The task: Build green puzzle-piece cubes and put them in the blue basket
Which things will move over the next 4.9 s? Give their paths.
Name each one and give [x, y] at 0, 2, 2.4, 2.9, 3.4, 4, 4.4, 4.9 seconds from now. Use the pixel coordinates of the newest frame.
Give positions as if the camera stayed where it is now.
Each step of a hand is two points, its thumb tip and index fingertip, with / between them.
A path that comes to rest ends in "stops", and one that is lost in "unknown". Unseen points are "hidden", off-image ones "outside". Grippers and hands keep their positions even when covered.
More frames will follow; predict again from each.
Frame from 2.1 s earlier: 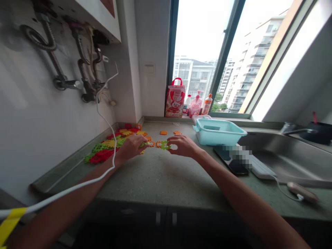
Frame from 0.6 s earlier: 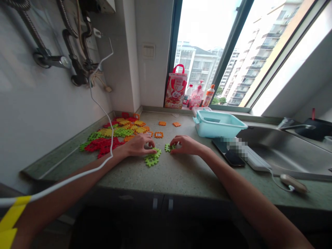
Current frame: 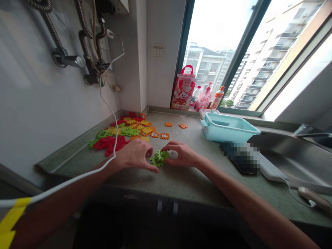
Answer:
stack of green puzzle pieces: [158, 160] [163, 154] stops
bunch of green puzzle pieces: [129, 131] hidden [172, 128] [165, 127] [165, 124] [164, 133] [162, 131] [161, 130]
yellow puzzle piece: hidden hidden [178, 128] [180, 136] [166, 142] stops
green puzzle piece: hidden hidden [161, 139] [156, 140] [152, 147] stops
right hand: [166, 160]/[161, 152] [168, 156]/[165, 149] [178, 136]/[179, 124] [181, 135]/[180, 134] [171, 141]/[168, 135] [180, 150]/[177, 145] [167, 153]/[170, 150] [168, 159]/[163, 150]

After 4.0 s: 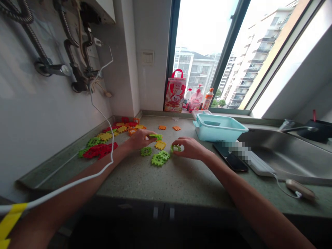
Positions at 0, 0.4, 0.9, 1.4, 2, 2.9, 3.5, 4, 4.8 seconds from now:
bunch of green puzzle pieces: [156, 137] [155, 135] [155, 134] [160, 142] [155, 136] [149, 142] [160, 144] hidden hidden
left hand: [157, 139]/[156, 139] [155, 137]/[157, 135] [150, 136]/[154, 132] [157, 140]/[160, 139] [154, 138]/[153, 136] [149, 140]/[146, 142] [157, 144]/[159, 140] [146, 157]/[147, 149] [144, 158]/[146, 147]
right hand: [174, 153]/[171, 148] [161, 157]/[163, 153] [162, 163]/[157, 154] [163, 148]/[164, 140] [175, 142]/[174, 142] [159, 162]/[158, 154] [163, 151]/[161, 145] [163, 160]/[161, 152] [167, 146]/[162, 144]

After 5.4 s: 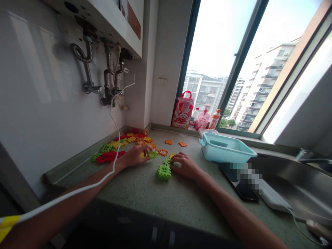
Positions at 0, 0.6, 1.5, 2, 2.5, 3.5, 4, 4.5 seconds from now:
green puzzle piece: [153, 154] [171, 163] [174, 161] [172, 163] [173, 162] [164, 165] hidden hidden
left hand: [149, 158]/[151, 151] [159, 164]/[160, 164] [161, 180]/[160, 169] [158, 178]/[158, 168] stops
right hand: [171, 167]/[170, 164] [166, 169]/[165, 159] [169, 166]/[168, 161] [175, 168]/[174, 165] [174, 167]/[171, 161] [165, 171]/[164, 162] [166, 178]/[163, 158] [168, 177]/[163, 158]

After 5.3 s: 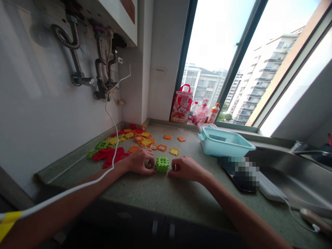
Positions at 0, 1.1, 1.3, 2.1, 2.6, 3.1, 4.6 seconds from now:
stack of green puzzle pieces: [162, 165] [162, 164] [162, 163] [161, 163] [162, 161] [187, 141] hidden
left hand: [154, 172]/[151, 167] [154, 168]/[153, 165] [156, 166]/[154, 167] [151, 163]/[149, 164] [150, 155]/[145, 160] [150, 154]/[145, 158] [137, 141]/[134, 141]
right hand: [169, 174]/[172, 170] [171, 169]/[169, 169] [172, 168]/[169, 168] [159, 170]/[166, 149] [161, 169]/[162, 148] [184, 145]/[190, 129] unknown

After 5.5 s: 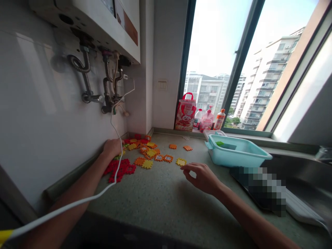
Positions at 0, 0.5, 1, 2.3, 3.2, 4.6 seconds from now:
right hand: [186, 172]/[179, 171] [185, 174]/[179, 174] [185, 175]/[179, 174] [186, 174]/[180, 172] [177, 189]/[174, 177] [181, 186]/[175, 177]

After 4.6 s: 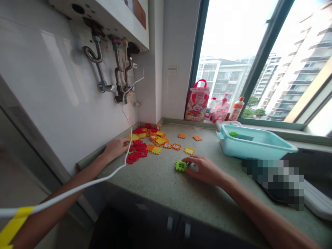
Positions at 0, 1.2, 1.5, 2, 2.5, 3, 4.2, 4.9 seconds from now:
small stack of green puzzle pieces: [181, 166] [181, 166] [182, 165] [187, 163] stops
pair of green puzzle pieces: hidden [118, 159] [120, 179] [172, 172] [170, 168] stops
left hand: [132, 144]/[130, 144] [120, 163]/[122, 155] [120, 185]/[127, 173] [175, 179]/[178, 169] [127, 139]/[131, 135] [131, 140]/[130, 138] [133, 142]/[130, 143] unknown
right hand: [187, 170]/[182, 162] [188, 170]/[182, 163] [187, 170]/[182, 163] [192, 167]/[187, 160] stops

